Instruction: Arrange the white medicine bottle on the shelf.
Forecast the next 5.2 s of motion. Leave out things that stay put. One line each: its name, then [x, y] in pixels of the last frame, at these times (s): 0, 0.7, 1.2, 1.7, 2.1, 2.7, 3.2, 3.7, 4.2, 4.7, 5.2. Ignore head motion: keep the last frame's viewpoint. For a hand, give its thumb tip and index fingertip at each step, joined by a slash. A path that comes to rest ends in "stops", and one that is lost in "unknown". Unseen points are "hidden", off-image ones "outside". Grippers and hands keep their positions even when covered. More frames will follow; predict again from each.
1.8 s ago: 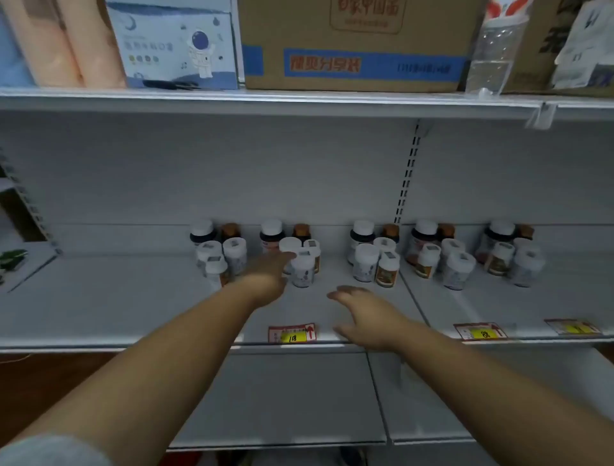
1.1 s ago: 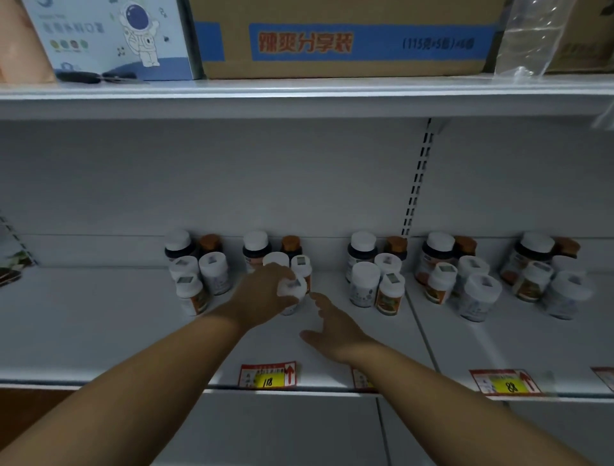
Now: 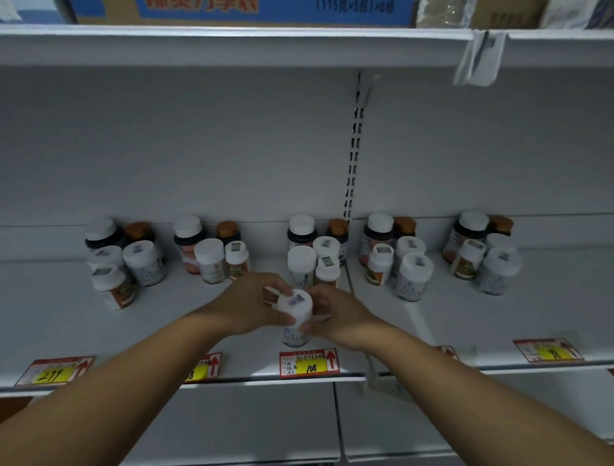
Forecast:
small brown-label medicine bottle: [327, 270] [331, 269] [399, 305] [409, 319] [410, 328] stops
white medicine bottle: [413, 277] [413, 277] [413, 277] [413, 277] [411, 276] [430, 246] [338, 296] [327, 313] stops
white medicine bottle: [301, 265] [301, 265] [301, 265] [301, 265] [301, 265] [301, 265] [301, 265] [302, 267] [299, 265] [293, 241] [289, 265]
left hand: [296, 323]/[294, 296] [326, 274]/[322, 254] [411, 318]/[401, 294] [435, 334]/[410, 310] [427, 312]/[396, 270] [460, 268]/[436, 228] [281, 267]/[280, 261] [293, 267]/[296, 243] [296, 259]/[292, 251] [288, 223]/[283, 217] [291, 259]/[282, 248]
right hand: [296, 329]/[294, 299] [339, 255]/[338, 247] [399, 289]/[401, 279] [424, 312]/[430, 310] [420, 274]/[415, 258] [453, 223]/[464, 230] [338, 293]/[340, 278] [334, 293]/[336, 283] [352, 262]/[349, 259] [298, 223]/[295, 212] [339, 223]/[333, 216]

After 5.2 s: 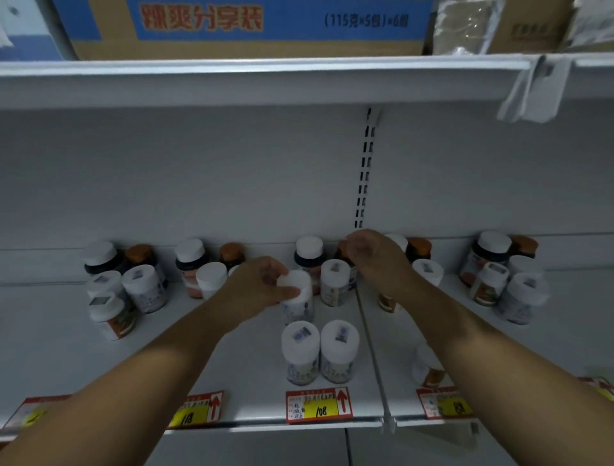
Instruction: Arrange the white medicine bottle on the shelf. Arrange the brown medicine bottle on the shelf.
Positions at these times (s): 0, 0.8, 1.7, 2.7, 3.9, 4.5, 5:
white medicine bottle: [296, 294] [301, 309] stops
white medicine bottle with tan-trimmed label: [335, 282] [328, 257] [167, 357] [173, 358] stops
pink-label medicine bottle: [309, 254] [309, 254] [309, 254] [268, 251] outside hidden hidden
purple medicine bottle with orange cap: [344, 256] [344, 256] [344, 256] [344, 256] [344, 256] [342, 267] [332, 267]
left hand: [298, 289]/[289, 276] [297, 272]/[290, 251] [168, 379]/[174, 339] [257, 292]/[250, 245] [9, 402]/[2, 338] [290, 295]/[291, 252] [321, 289]/[311, 248]
right hand: [349, 248]/[343, 241] [337, 240]/[340, 234] [150, 372]/[153, 341] [271, 216]/[289, 220] outside [343, 243]/[343, 237] [336, 235]/[354, 251]

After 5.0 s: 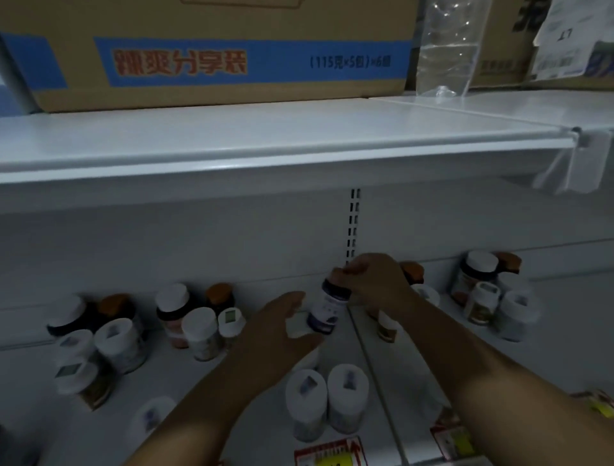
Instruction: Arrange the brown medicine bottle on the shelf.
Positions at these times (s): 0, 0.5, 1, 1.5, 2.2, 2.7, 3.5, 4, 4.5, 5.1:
purple medicine bottle with orange cap: [329, 303] [512, 337] [584, 362] stops
white medicine bottle: [515, 315] [515, 315] [515, 315] [516, 312] [556, 274] [495, 298] [348, 351] [343, 347] stops
small brown-label medicine bottle: [482, 302] [482, 302] [482, 302] [482, 302] [482, 302] [482, 302] [482, 302] [482, 305] [490, 304] [494, 338]
left hand: [324, 333]/[309, 287] [537, 373]/[533, 321] [597, 390]/[585, 353] [561, 392]/[524, 335] [576, 323]/[569, 294] [523, 333]/[507, 297] [375, 305]/[347, 280] [521, 297]/[509, 278] [527, 324]/[500, 293] [487, 309]/[450, 286]
right hand: [332, 271]/[352, 286] [514, 294]/[527, 293] [581, 357]/[573, 332] [534, 309]/[517, 291] [579, 258]/[590, 251] [508, 274]/[516, 276] [352, 350]/[343, 334] [491, 291]/[481, 286] [497, 287]/[489, 279] [503, 331]/[501, 314]

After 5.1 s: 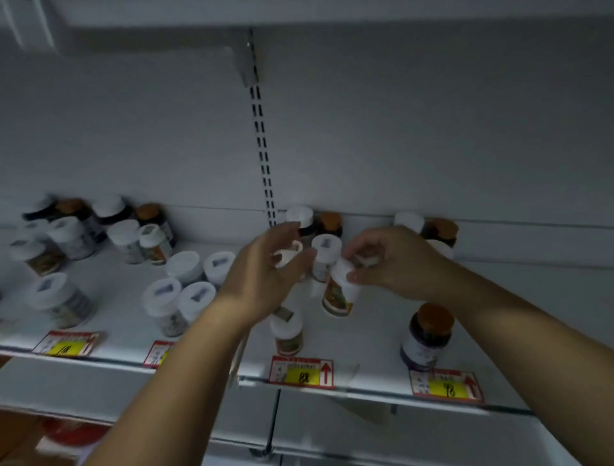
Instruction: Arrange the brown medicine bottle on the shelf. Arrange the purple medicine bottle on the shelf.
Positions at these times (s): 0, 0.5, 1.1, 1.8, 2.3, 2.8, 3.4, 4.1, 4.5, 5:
small brown-label medicine bottle: [341, 287] [324, 330] stops
white medicine bottle with tan-trimmed label: [439, 250] [439, 250] [446, 258] [170, 267] [81, 297] hidden hidden hidden [88, 300] [88, 300]
pink-label medicine bottle: [408, 224] [408, 224] [408, 224] [408, 224] [408, 224] [408, 224] [387, 233] outside outside outside
left hand: [315, 251]/[304, 227] [308, 272]/[303, 251] [385, 280]/[386, 257] [188, 293]/[179, 256] [8, 253]/[15, 232] [169, 245]/[184, 208] [317, 259]/[320, 221] outside outside [27, 209]/[34, 182]
right hand: [341, 280]/[339, 261] [344, 282]/[342, 268] [446, 254]/[455, 243] [161, 248]/[173, 228] [60, 297]/[85, 267] [261, 221]/[273, 215] [380, 205]/[383, 195] outside outside [36, 263]/[25, 218]

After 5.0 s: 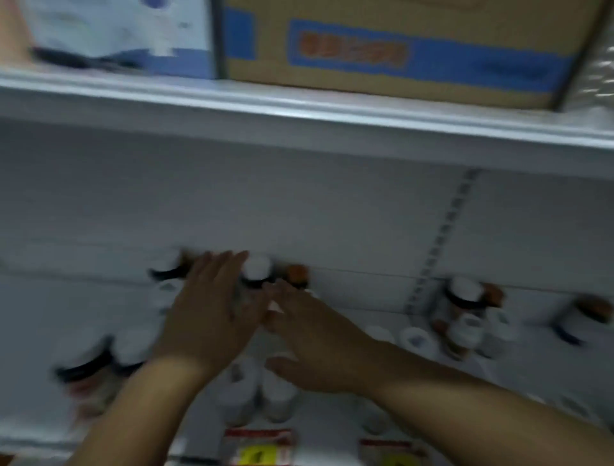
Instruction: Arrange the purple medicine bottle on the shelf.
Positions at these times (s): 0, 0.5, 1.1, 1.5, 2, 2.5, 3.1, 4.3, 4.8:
purple medicine bottle with orange cap: [581, 319] [581, 319] outside outside outside outside stops
small brown-label medicine bottle: [462, 335] [462, 335] [462, 335] [462, 335] [462, 335] [468, 340] [508, 355] [492, 376] [492, 376]
white medicine bottle with tan-trimmed label: [496, 331] [496, 331] [496, 331] [496, 331] [496, 331] [496, 331] [503, 335] [408, 322] [244, 326]
left hand: [276, 288]/[254, 253] [610, 321]/[583, 299] outside outside [542, 316]/[523, 305] [479, 337]/[466, 311] [527, 350]/[513, 334] [450, 361]/[417, 324] [216, 308]/[228, 314]
right hand: [272, 352]/[254, 296] [599, 336]/[577, 300] outside outside outside outside [539, 321]/[536, 318] [435, 306]/[434, 303] [234, 332]/[237, 312]

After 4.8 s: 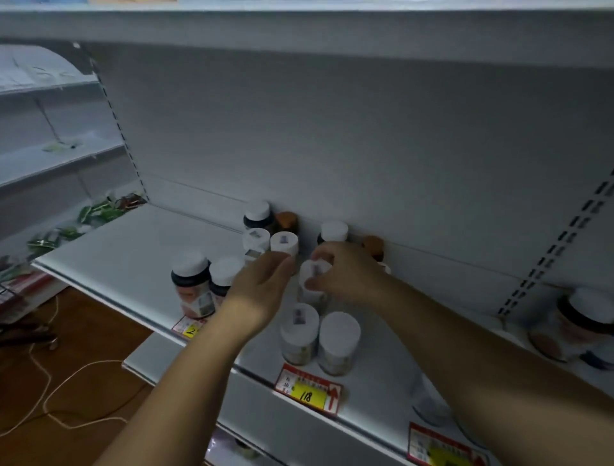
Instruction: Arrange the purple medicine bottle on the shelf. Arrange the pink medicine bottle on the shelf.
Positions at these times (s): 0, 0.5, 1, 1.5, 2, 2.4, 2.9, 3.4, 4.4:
pink-label medicine bottle: [574, 325] [574, 325] [574, 325] [574, 325] [574, 325] [577, 329] [498, 257] [262, 229] [212, 244]
left hand: [291, 256]/[300, 263] [420, 234]/[413, 231] outside outside outside outside/[605, 288] [497, 280]/[455, 250] [182, 183]/[184, 179] [210, 229]/[211, 242]
right hand: [304, 283]/[309, 267] [456, 261]/[451, 253] outside outside outside [577, 308]/[582, 295] [502, 225]/[513, 235] [268, 199]/[276, 191] [231, 228]/[229, 222]

